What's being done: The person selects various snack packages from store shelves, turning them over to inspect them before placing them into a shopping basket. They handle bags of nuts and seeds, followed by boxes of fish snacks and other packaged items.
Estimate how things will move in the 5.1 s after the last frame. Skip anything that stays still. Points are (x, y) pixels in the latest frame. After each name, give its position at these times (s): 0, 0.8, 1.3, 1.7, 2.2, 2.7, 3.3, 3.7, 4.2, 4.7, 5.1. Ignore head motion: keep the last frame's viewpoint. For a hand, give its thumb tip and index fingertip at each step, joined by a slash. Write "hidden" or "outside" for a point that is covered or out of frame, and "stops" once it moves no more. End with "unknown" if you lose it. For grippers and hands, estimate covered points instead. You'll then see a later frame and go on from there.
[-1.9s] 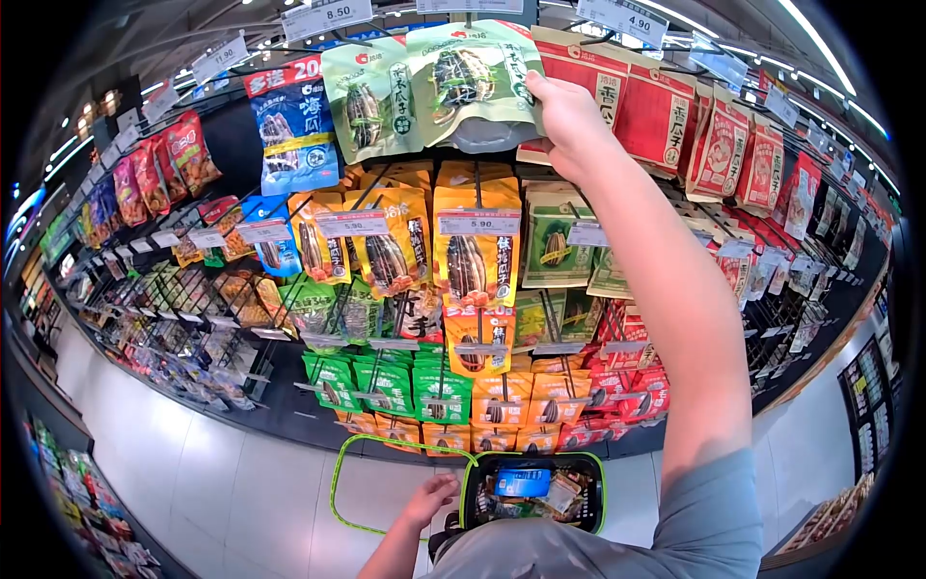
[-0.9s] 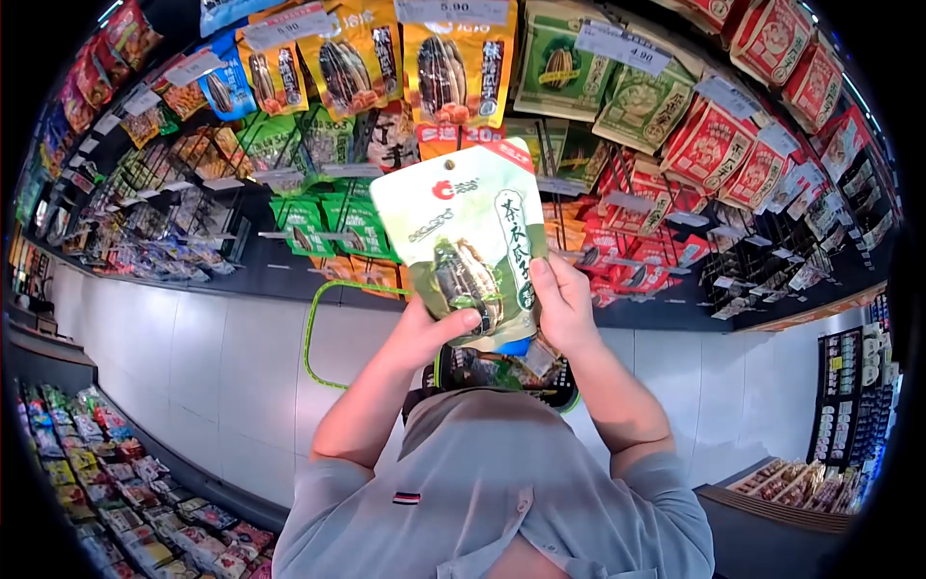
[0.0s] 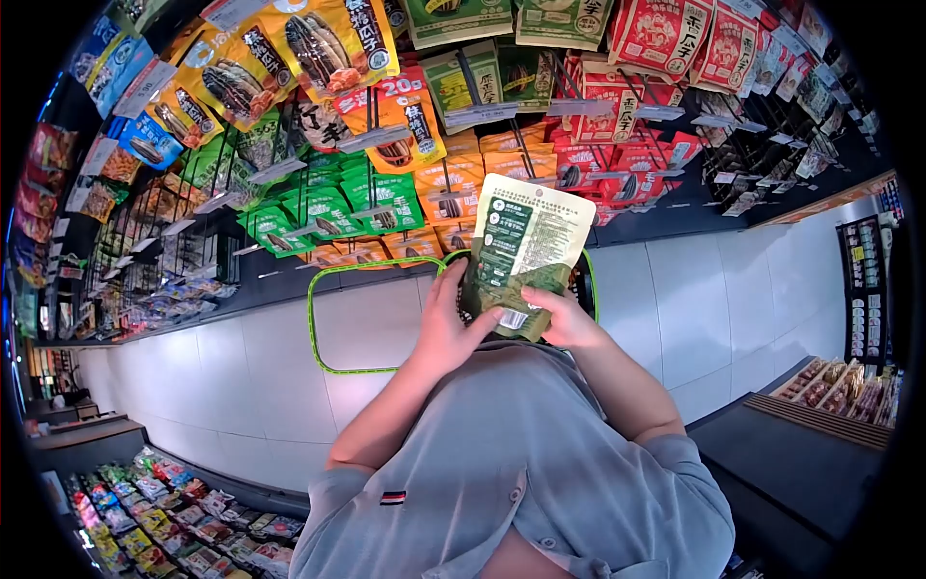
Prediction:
pale green sunflower seed pouch: (524, 258) (566, 313) (530, 290) stops
red and tan sunflower seed bag: hidden hidden hidden hidden hidden hidden hidden hidden (432, 198) (503, 229) (559, 232)
left hand: (497, 313)/(469, 267) (488, 354)/(481, 344) (483, 361)/(477, 356) (490, 333)/(483, 326) (453, 322)/(453, 317) (442, 317)/(444, 314) (465, 326)/(465, 320) (473, 319)/(473, 312) (450, 271)/(458, 235) (489, 280)/(498, 263) (538, 307)/(522, 260)
right hand: (524, 291)/(504, 268) (562, 314)/(558, 318) (554, 333)/(559, 335) (572, 300)/(570, 299) unknown

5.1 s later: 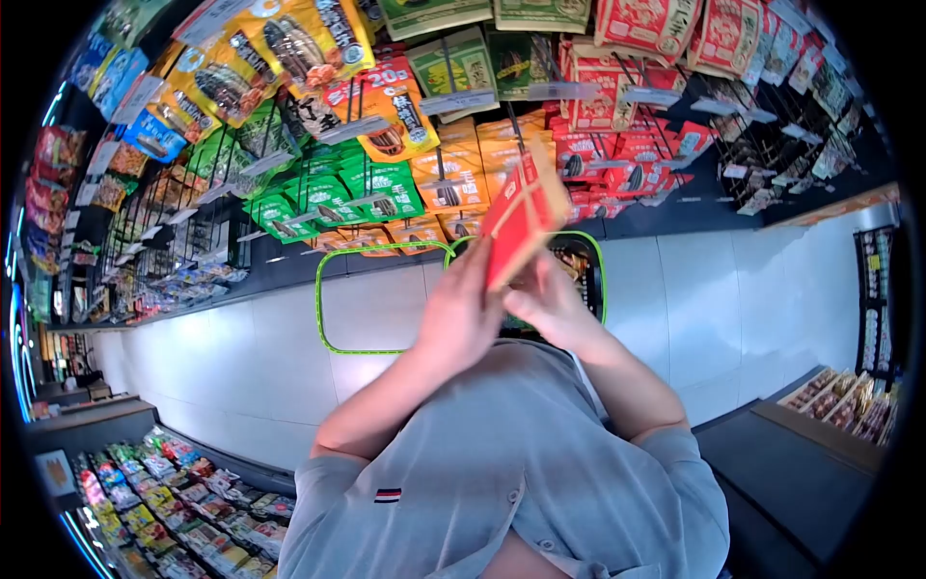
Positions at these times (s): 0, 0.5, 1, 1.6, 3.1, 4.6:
red and tan sunflower seed bag: (521, 220) (553, 318) (552, 268) stops
left hand: (504, 298)/(487, 249) (504, 348)/(500, 329) (508, 346)/(501, 329) (502, 332)/(501, 313) (483, 329)/(481, 313) (544, 298)/(548, 266)
right hand: (511, 289)/(516, 239) (555, 312)/(553, 311) (563, 324)/(563, 322) (633, 101)/(621, 88) unknown

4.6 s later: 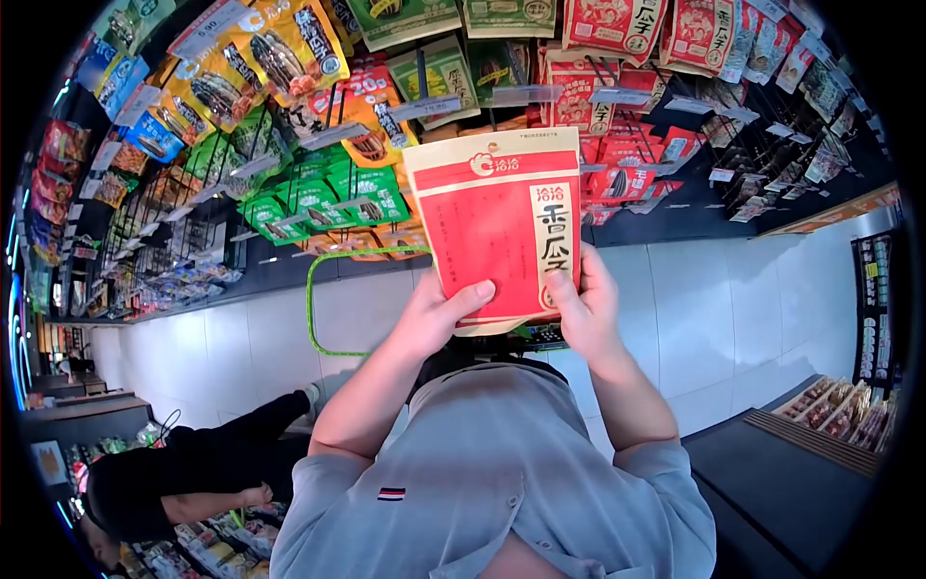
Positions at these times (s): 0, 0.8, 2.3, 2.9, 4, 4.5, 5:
red and tan sunflower seed bag: (499, 229) (524, 276) (477, 283) stops
green and tan bag with sunflower seed picture: (402, 17) (402, 17) (402, 17) outside (439, 174) (522, 285) (559, 323)
left hand: (489, 290)/(497, 261) (505, 345)/(495, 310) (418, 320)/(429, 318) (432, 314)/(441, 307) (380, 251)/(435, 231) (507, 316)/(499, 300) (463, 344)/(460, 343)
right hand: (550, 276)/(550, 248) (503, 293)/(500, 288) (413, 28)/(449, 2) outside (457, 170)/(453, 157) (508, 287)/(500, 288) (560, 315)/(557, 314)

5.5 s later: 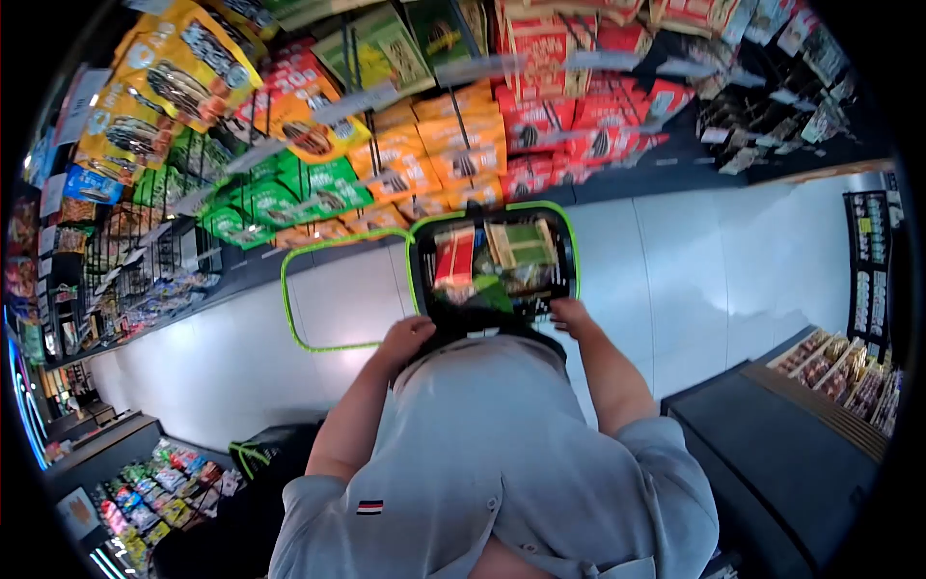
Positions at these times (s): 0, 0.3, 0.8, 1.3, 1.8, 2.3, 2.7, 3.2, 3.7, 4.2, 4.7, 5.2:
green and tan bag with round illustration: outside outside outside outside outside outside outside (485, 211) (534, 272) (517, 300) (460, 249) (460, 249)
left hand: (432, 330)/(429, 324) (446, 315)/(444, 305) (424, 306)/(431, 300) (424, 314)/(432, 307) (421, 321)/(429, 313) (426, 283)/(440, 268) (462, 306)/(483, 283) (486, 286)/(485, 244) (537, 335)/(535, 296) (416, 370)/(409, 367) (378, 359)/(372, 357) (392, 321)/(390, 320)
right hand: (549, 301)/(550, 304) (524, 205)/(523, 200) outside outside outside outside outside (548, 243)/(545, 216) (548, 293)/(540, 286) (520, 298)/(523, 296) (491, 296)/(494, 300) (580, 61)/(597, 49)

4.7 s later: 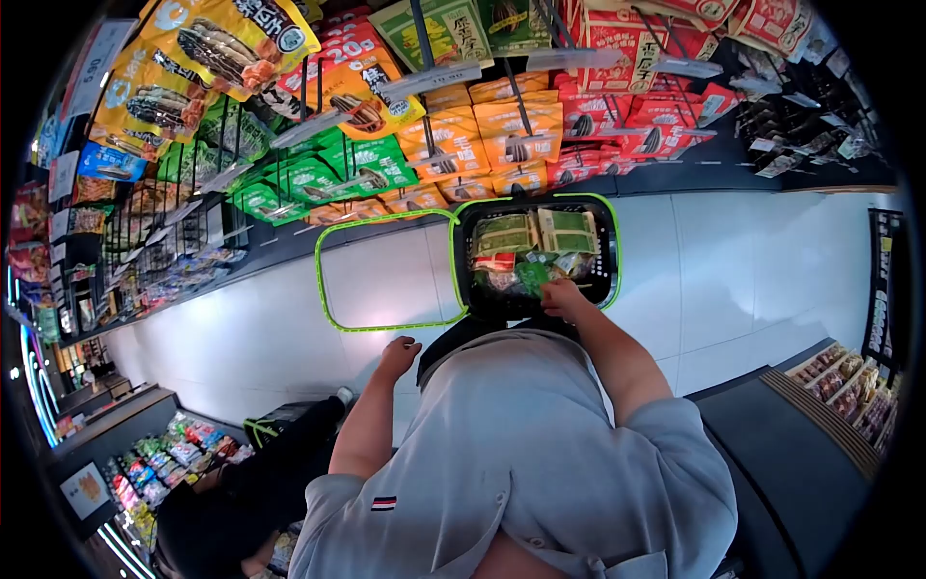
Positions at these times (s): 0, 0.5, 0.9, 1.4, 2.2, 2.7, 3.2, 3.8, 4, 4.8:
red illustrated sunflower seed bag: outside outside outside outside (596, 258) (566, 320) (580, 277) stops
red illustrated sunflower seed bag: (779, 7) (779, 7) (779, 7) (779, 7) (779, 7) (779, 7) (779, 7) (779, 7) (779, 7) outside
left hand: (421, 346)/(414, 343) (437, 307)/(433, 305) (451, 335)/(449, 338) (515, 305)/(515, 300) (599, 310)/(592, 287) (576, 354)/(577, 343) (491, 349)/(484, 336) (480, 314)/(474, 314) (496, 311)/(491, 313) (605, 309)/(594, 304)
right hand: (540, 287)/(543, 291) (679, 71)/(690, 61) outside (771, 6)/outside (640, 280)/(625, 280) (588, 326)/(584, 319) (589, 311)/(592, 312) (618, 318)/(622, 317) (716, 221)/(714, 213) (787, 35)/(773, 21)

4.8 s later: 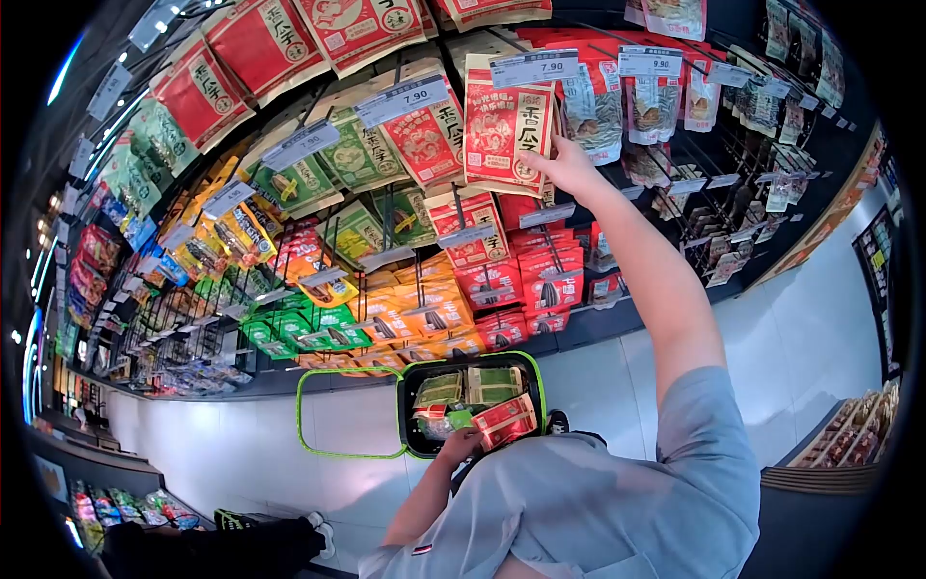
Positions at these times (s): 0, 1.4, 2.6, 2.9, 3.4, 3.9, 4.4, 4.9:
red illustrated sunflower seed bag: (508, 130) (477, 418) (443, 433) stops
green seed bag with large yellow characters: (352, 234) (352, 234) (352, 234) (352, 234) (352, 234) (352, 236) (344, 245) (349, 300)
left hand: (482, 436)/(480, 434) (450, 435)/(448, 431) (408, 458)/(408, 457) (407, 456)/(407, 458) (398, 471)/(396, 472) (369, 493)/(371, 497) (361, 460)/(363, 462) (370, 430)/(375, 433)
right hand: (524, 157)/(538, 146) (554, 410)/(556, 410) (513, 423)/(521, 420) (486, 385)/(492, 381) (401, 309)/(409, 294) (357, 237)/(374, 226) (354, 257)/(359, 250) (356, 293)/(361, 291)

